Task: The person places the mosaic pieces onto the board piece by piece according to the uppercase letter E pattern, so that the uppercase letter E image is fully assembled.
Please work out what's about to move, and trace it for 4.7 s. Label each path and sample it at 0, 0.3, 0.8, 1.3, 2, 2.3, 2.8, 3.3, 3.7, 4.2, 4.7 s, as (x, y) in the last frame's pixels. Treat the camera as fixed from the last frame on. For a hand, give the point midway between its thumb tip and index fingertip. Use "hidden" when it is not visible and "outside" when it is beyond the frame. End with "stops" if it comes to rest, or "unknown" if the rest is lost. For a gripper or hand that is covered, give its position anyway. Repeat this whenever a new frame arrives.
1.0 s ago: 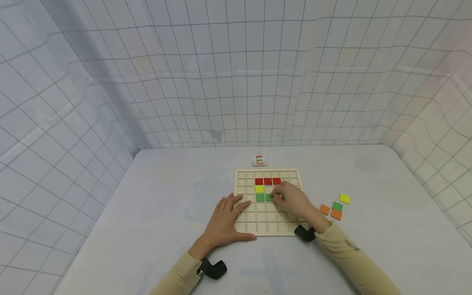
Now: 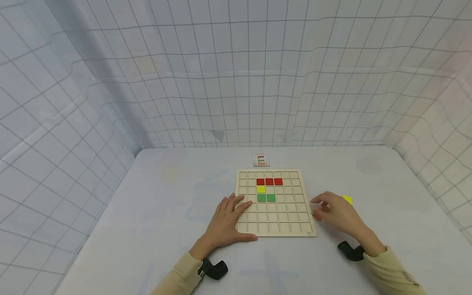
green square tile: (339, 208) (339, 208) (340, 207) (338, 204) (334, 203) (334, 201) (304, 199) (283, 199) stops
right hand: (304, 207) (323, 210) (331, 211) (327, 207) (325, 206) (325, 203) (298, 201) (277, 198) (275, 196) (275, 196) (276, 200)

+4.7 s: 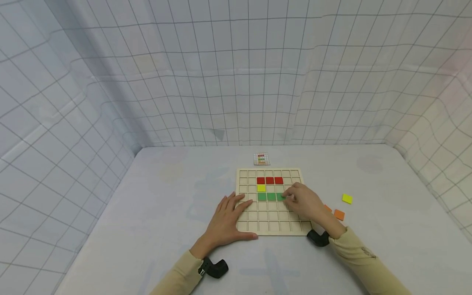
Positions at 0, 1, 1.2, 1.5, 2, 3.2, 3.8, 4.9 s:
yellow square tile: (347, 198) (347, 198) (347, 198) (347, 199) (343, 200) (327, 195) (295, 200) (262, 206)
right hand: (276, 199) (323, 196) (330, 199) (335, 201) (333, 202) (317, 197) (287, 202) (256, 204)

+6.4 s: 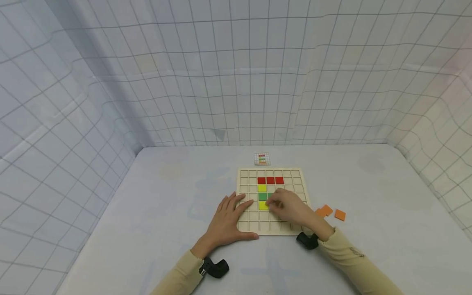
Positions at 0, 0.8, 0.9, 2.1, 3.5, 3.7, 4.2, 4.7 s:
orange square tile: (319, 212) (319, 212) (319, 213) (318, 206) (295, 204) (285, 208) (265, 213) (263, 215)
right hand: (261, 207) (303, 212) (306, 214) (308, 205) (285, 206) (275, 210) (258, 212) (257, 213)

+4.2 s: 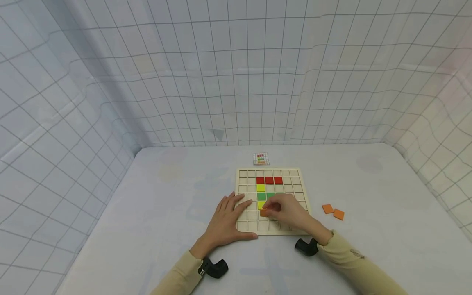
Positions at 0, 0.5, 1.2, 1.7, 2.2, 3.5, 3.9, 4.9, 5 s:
orange square tile: (327, 209) (327, 209) (327, 209) (327, 209) (327, 209) (324, 210) (323, 207) (281, 215) (278, 215)
right hand: (257, 212) (257, 213) (263, 215) (288, 213) (308, 212) (315, 210) (313, 208) (272, 215) (269, 215)

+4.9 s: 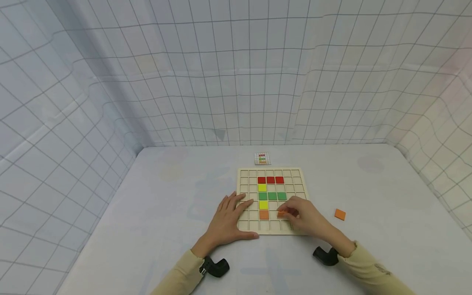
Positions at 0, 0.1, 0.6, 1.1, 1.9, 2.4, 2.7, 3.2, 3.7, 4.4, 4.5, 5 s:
orange square tile: (340, 215) (340, 215) (340, 215) (340, 215) (340, 215) (340, 215) (340, 215) (340, 215) (335, 214) (316, 210) (309, 212) (287, 217)
right hand: (273, 214) (270, 215) (266, 214) (268, 214) (278, 219) (310, 213) (321, 213) (327, 216) (323, 215) (305, 212) (298, 214) (279, 217)

